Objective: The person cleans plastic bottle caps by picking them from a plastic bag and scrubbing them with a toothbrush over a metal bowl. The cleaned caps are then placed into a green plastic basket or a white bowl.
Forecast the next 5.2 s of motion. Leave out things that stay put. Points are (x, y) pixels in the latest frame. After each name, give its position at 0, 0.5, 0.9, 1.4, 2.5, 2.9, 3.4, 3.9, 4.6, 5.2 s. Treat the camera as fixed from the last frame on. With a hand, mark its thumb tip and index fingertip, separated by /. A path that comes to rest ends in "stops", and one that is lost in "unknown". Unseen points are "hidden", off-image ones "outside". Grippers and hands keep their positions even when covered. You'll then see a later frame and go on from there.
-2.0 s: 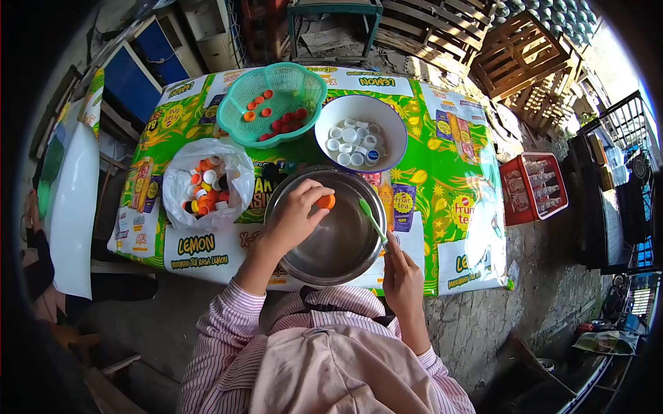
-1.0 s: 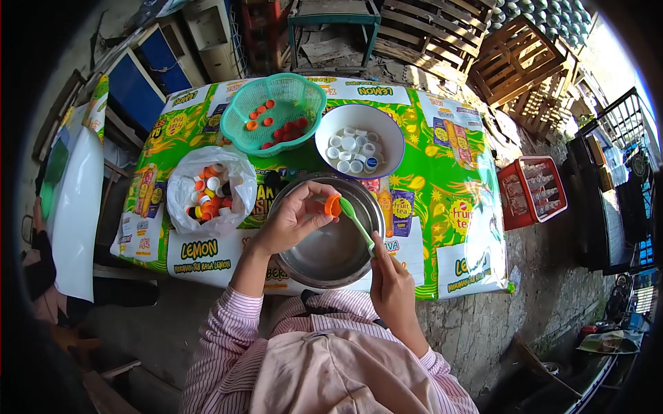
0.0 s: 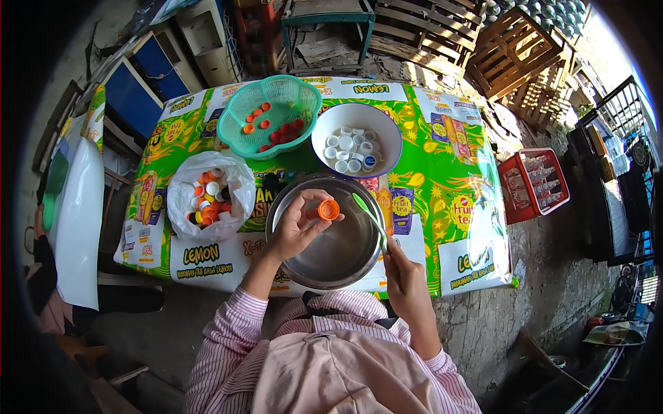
green toothbrush: (372, 218) (357, 229) (353, 230) (354, 231) (360, 235) (355, 237) (365, 235) (352, 236) (363, 232) (353, 236)
large orange bottle cap: (328, 210) (332, 214) (333, 217) (333, 218) (337, 223) (338, 222) (334, 218) (336, 219) (337, 218) (331, 222)
left hand: (330, 224)/(327, 199) (340, 231)/(328, 207) (340, 233)/(316, 188) (341, 232)/(289, 170) (340, 238)/(304, 172) (339, 237)/(303, 167) (328, 231)/(303, 162) (325, 224)/(311, 165) (321, 220)/(342, 205) (312, 213)/(345, 213)
right hand: (385, 262)/(385, 235) (374, 266)/(377, 235) (373, 271)/(372, 239) (372, 273)/(371, 242) (376, 273)/(379, 241) (366, 280)/(370, 245) (379, 279)/(383, 244) (368, 278)/(372, 243) (377, 273)/(382, 239) (371, 276)/(373, 242)

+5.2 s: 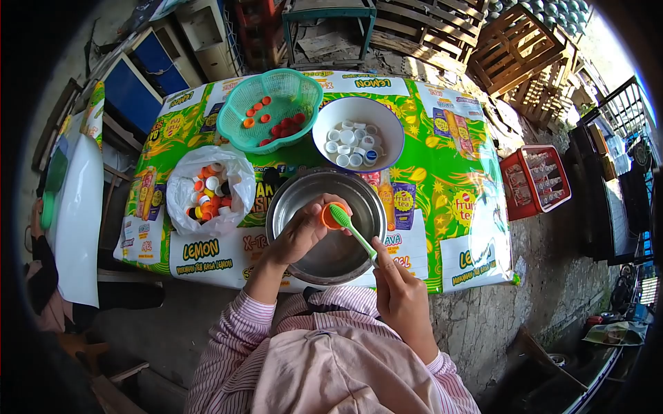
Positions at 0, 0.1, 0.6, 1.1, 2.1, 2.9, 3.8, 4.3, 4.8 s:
green toothbrush: (354, 231) (354, 231) (351, 236) (386, 228) (388, 229) (386, 225) (374, 218) (368, 227) (369, 222)
left hand: (313, 207)/(347, 207) (312, 204)/(348, 213) (328, 187)/(347, 219) (343, 189)/(335, 233) (339, 228)/(341, 214) (340, 233)/(345, 221) (336, 217)/(343, 200) (325, 230)/(332, 214) (319, 235)/(321, 211)
right hand: (373, 272)/(376, 237) (373, 272)/(376, 237) (378, 272)/(376, 237) (410, 268)/(409, 232) (398, 265)/(403, 238) (397, 262)/(401, 235) (389, 253)/(391, 226) (388, 266)/(382, 236) (386, 260)/(383, 231)

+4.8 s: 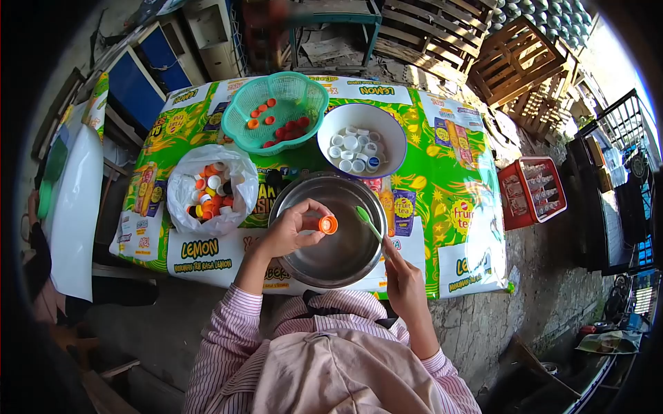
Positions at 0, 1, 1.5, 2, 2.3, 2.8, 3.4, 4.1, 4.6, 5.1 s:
green toothbrush: (372, 227) (371, 233) (383, 233) (367, 237) (360, 236) (358, 238) (356, 239) (375, 228) (380, 235) (381, 235)
large orange bottle cap: (327, 225) (325, 217) (332, 218) (307, 190) (260, 115) stops
small red-orange bottle cap: hidden hidden hidden hidden hidden hidden (224, 201) (285, 213) (342, 226) (343, 226)
left hand: (323, 238)/(326, 215) (322, 236)/(320, 207) (330, 233)/(334, 206) (308, 197)/(302, 190) (274, 121)/(245, 99) (208, 195)/(205, 186) (230, 204)/(219, 197) (290, 221)/(285, 204) (340, 234)/(351, 207) (345, 235)/(353, 206)
right hand: (388, 265)/(386, 236) (388, 276)/(385, 241) (391, 268)/(393, 241) (385, 271)/(380, 246) (380, 269)/(375, 243) (379, 270)/(373, 244) (378, 272)/(370, 246) (392, 266)/(391, 238) (395, 272)/(394, 246) (395, 271)/(396, 244)

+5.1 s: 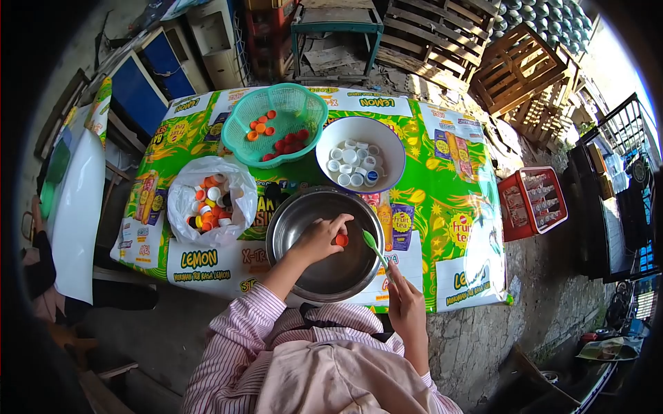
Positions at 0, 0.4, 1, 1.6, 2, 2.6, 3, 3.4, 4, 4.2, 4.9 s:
green toothbrush: (377, 252) (378, 251) (373, 249) (343, 245) (349, 236) (343, 241) (346, 239) (352, 237) (339, 246) (339, 244) (344, 240)
small red-orange bottle cap: (341, 240) (342, 237) (337, 233) (329, 236) (330, 234) (326, 232) (328, 230) (326, 230) (320, 232) stops
left hand: (343, 249)/(351, 221) (340, 244)/(347, 218) (337, 233)/(335, 222) (328, 240)/(329, 228) (328, 240)/(330, 226) (322, 239)/(325, 222) (321, 237)/(327, 220) (319, 234)/(330, 224) (315, 240)/(323, 225) (311, 236)/(322, 229) (308, 234)/(323, 231)
right hand: (390, 286)/(391, 261) (392, 287)/(392, 262) (386, 284)/(387, 258) (362, 280)/(357, 253) (364, 273)/(362, 245) (358, 278)/(358, 251) (359, 283)/(359, 251) (360, 279)/(361, 249) (360, 283)/(354, 256) stops

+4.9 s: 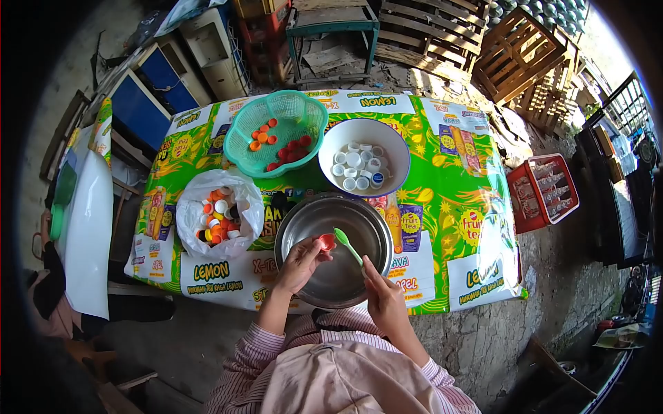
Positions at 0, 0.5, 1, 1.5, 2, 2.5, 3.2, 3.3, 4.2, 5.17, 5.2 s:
green toothbrush: (350, 247) (350, 252) (358, 253) (387, 254) (366, 255) (369, 266) (317, 218) (289, 173) (282, 124) (349, 226) (353, 225)
small red-orange bottle cap: (326, 242) (328, 242) (330, 245) (324, 244) (312, 245) (263, 117) (263, 117) (263, 117) (268, 120) (274, 126) (274, 126)
left hand: (314, 243)/(329, 239) (320, 249)/(331, 235) (331, 253)/(334, 240) (340, 254)/(336, 234) (326, 255)/(328, 241) (250, 118)/(242, 109) (223, 241)/(223, 230) (224, 242)/(224, 232) (222, 243)/(220, 229) (230, 232)/(219, 215) (234, 233)/(226, 218)
right hand: (364, 286)/(363, 259) (367, 289)/(364, 260) (374, 288)/(369, 262) (395, 286)/(397, 262) (378, 289)/(377, 263) (372, 302)/(381, 276) (331, 257)/(330, 223) (312, 212)/(299, 174) (295, 130)/(292, 125) (379, 262)/(367, 237) (382, 263)/(370, 238)

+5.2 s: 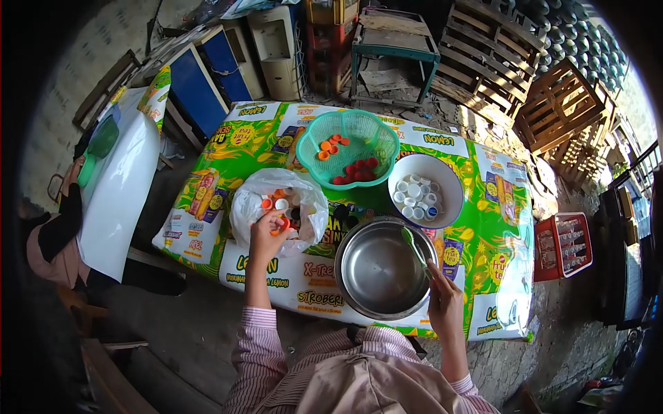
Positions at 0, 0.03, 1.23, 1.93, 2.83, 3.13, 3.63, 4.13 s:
green toothbrush: (416, 250) (420, 250) (455, 291) (418, 275) (411, 273) (419, 273) (408, 277) (400, 271)
small red-orange bottle cap: (284, 223) (290, 225) (405, 268) (394, 262) (389, 264) (394, 265) (388, 263) (382, 260)
left hand: (294, 232)/(285, 213) (298, 234)/(292, 218) (403, 271)/(405, 269) (391, 266)/(392, 260) (386, 267)/(386, 260) (390, 269)/(390, 261) (385, 265)/(392, 256) (380, 265)/(384, 254)
right hand: (435, 284)/(430, 262) (437, 286)/(433, 263) (458, 325)/(466, 304) (421, 309)/(427, 285) (412, 309)/(419, 284) (426, 305)/(430, 283) (422, 304)/(421, 282) (416, 305)/(417, 279)

